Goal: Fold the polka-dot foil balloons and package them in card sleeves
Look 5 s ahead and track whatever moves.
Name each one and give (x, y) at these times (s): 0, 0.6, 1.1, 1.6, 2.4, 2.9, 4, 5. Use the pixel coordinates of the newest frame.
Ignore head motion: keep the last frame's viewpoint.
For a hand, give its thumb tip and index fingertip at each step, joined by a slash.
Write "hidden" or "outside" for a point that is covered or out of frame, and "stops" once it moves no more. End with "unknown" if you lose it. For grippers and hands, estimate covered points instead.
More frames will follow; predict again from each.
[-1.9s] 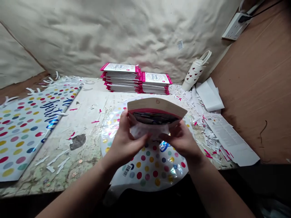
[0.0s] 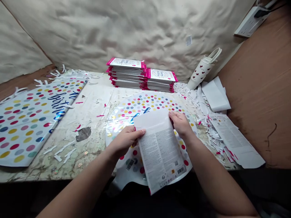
pink and white card sleeve: (161, 150) (161, 160) (164, 162) (166, 127) (148, 128) (145, 124) (150, 128) (129, 58)
left hand: (147, 131)/(146, 136) (150, 141)/(146, 150) (151, 143)/(148, 149) (140, 139)/(137, 125) (148, 146)/(141, 141) (142, 144)/(141, 152) (144, 139)/(144, 145) (121, 69)/(127, 65)
right hand: (170, 113)/(167, 119) (156, 134)/(152, 137) (174, 132)/(171, 135) (165, 142)/(154, 134) (157, 146)/(156, 143) (154, 143)/(147, 136) (151, 144)/(146, 141) (195, 112)/(196, 107)

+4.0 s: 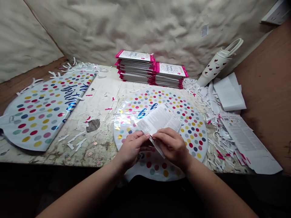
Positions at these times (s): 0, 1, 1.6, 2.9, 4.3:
pink and white card sleeve: (159, 122) (137, 49) (134, 54) stops
polka-dot foil balloon: (160, 103) (160, 103) (162, 120) (162, 125) (163, 104)
left hand: (152, 134)/(151, 139) (130, 59)/(136, 55) (156, 133)/(154, 134) (121, 145)/(133, 136) (139, 131)/(141, 118)
right hand: (159, 138)/(154, 136) (208, 109)/(208, 103) (182, 171)/(168, 159) (177, 165)/(164, 152) (153, 128)/(156, 113)

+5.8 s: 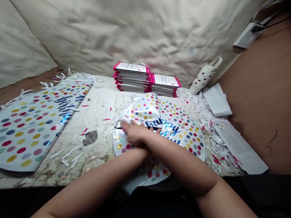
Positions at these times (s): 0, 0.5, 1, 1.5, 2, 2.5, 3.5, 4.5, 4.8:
polka-dot foil balloon: (143, 112) (139, 112) (176, 96) (148, 142) (149, 146) (150, 144) (146, 137) (143, 144) (143, 148)
left hand: (161, 151)/(161, 135) (116, 124)/(114, 128) (129, 140)/(125, 125) (146, 129)/(152, 124) (161, 138)/(161, 122) (159, 124)/(161, 117) (135, 113)/(133, 109) (157, 134)/(159, 123) (157, 139)/(161, 127)
right hand: (129, 139)/(117, 124) (127, 132)/(126, 126) (182, 103)/(179, 101) (167, 159)/(158, 157) (176, 139)/(169, 133) (169, 145)/(160, 144) (167, 143)/(159, 140) (162, 148)/(158, 148) (161, 156)/(156, 154)

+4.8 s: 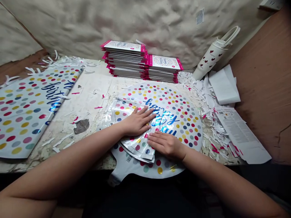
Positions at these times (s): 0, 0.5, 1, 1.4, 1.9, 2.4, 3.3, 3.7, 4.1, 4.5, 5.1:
polka-dot foil balloon: (135, 137) (137, 121) (132, 120) (136, 119) (154, 149) (156, 131) (154, 121) (156, 123) (138, 137) (151, 159) (185, 124)
pink and white card sleeve: (241, 134) (241, 134) (241, 134) (241, 134) (241, 134) (241, 134) (241, 134) (251, 138) (243, 118) (165, 125) (149, 139)
left hand: (151, 128)/(157, 116) (118, 111)/(122, 107) (144, 145)/(142, 127) (144, 146)/(144, 127) (143, 151)/(155, 140) (142, 136)/(141, 142) (151, 123)/(145, 123) (153, 124)/(147, 127) (123, 137)/(130, 132) (141, 154)/(147, 153) (144, 147)/(144, 149)
right hand: (154, 146)/(148, 144) (160, 116)/(160, 124) (152, 118)/(153, 109) (156, 133)/(149, 123) (172, 144)/(179, 125) (165, 135)/(162, 137) (173, 119)/(177, 106) (223, 122)/(225, 118) (231, 111)/(232, 100) (156, 149)/(146, 139) (188, 124)/(189, 120)

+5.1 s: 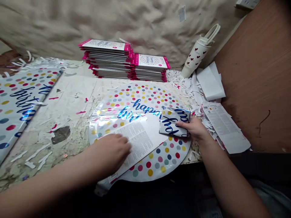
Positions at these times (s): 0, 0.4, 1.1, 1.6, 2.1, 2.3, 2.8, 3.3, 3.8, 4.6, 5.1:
polka-dot foil balloon: (174, 123) (167, 125) (170, 133) (173, 133) (172, 132) (173, 135) (168, 133) (167, 136) (160, 133) (139, 122) hidden
pink and white card sleeve: (136, 142) (132, 155) (133, 160) (134, 164) (135, 160) (135, 160) (134, 162) (134, 163) (140, 171) (137, 115) (131, 127)
left hand: (130, 152)/(132, 154) (151, 132)/(151, 131) (156, 141)/(154, 141) (155, 141)/(156, 138) (156, 139)/(155, 139) (157, 138)/(155, 139) (156, 141)/(155, 143) (158, 152)/(156, 151) (156, 143)/(158, 147) (134, 142)/(113, 105) (128, 131)/(127, 119)
right hand: (176, 123)/(178, 119) (168, 126)/(170, 125) (169, 135)/(167, 128) (169, 127)/(168, 124) (167, 129)/(170, 126) (169, 134)/(174, 131) (165, 127)/(168, 126) (166, 132)/(169, 130) (159, 134)/(159, 135) (152, 140)/(156, 121) (155, 121)/(156, 111)

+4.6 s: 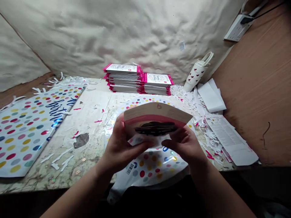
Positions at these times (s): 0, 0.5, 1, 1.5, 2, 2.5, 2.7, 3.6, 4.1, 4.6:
pink and white card sleeve: (156, 121) (152, 130) (157, 158) (156, 157) (153, 126) (146, 135) (147, 134) (148, 129) (150, 127) (165, 115)
left hand: (151, 143)/(137, 114) (146, 134)/(144, 125) (148, 144)/(146, 153) (149, 145)/(147, 155) (147, 144)/(146, 139) (137, 162)/(143, 155) (141, 155)/(140, 157) (141, 141)/(141, 142) (145, 141)/(145, 146) (142, 129)/(144, 117)
right hand: (164, 142)/(166, 128) (166, 127)/(166, 120) (151, 140)/(147, 141) (155, 133)/(151, 131) (162, 143)/(155, 129) (156, 163)/(149, 154) (157, 155)/(156, 156) (156, 151)/(148, 147) (153, 146)/(145, 143) (169, 121)/(168, 116)

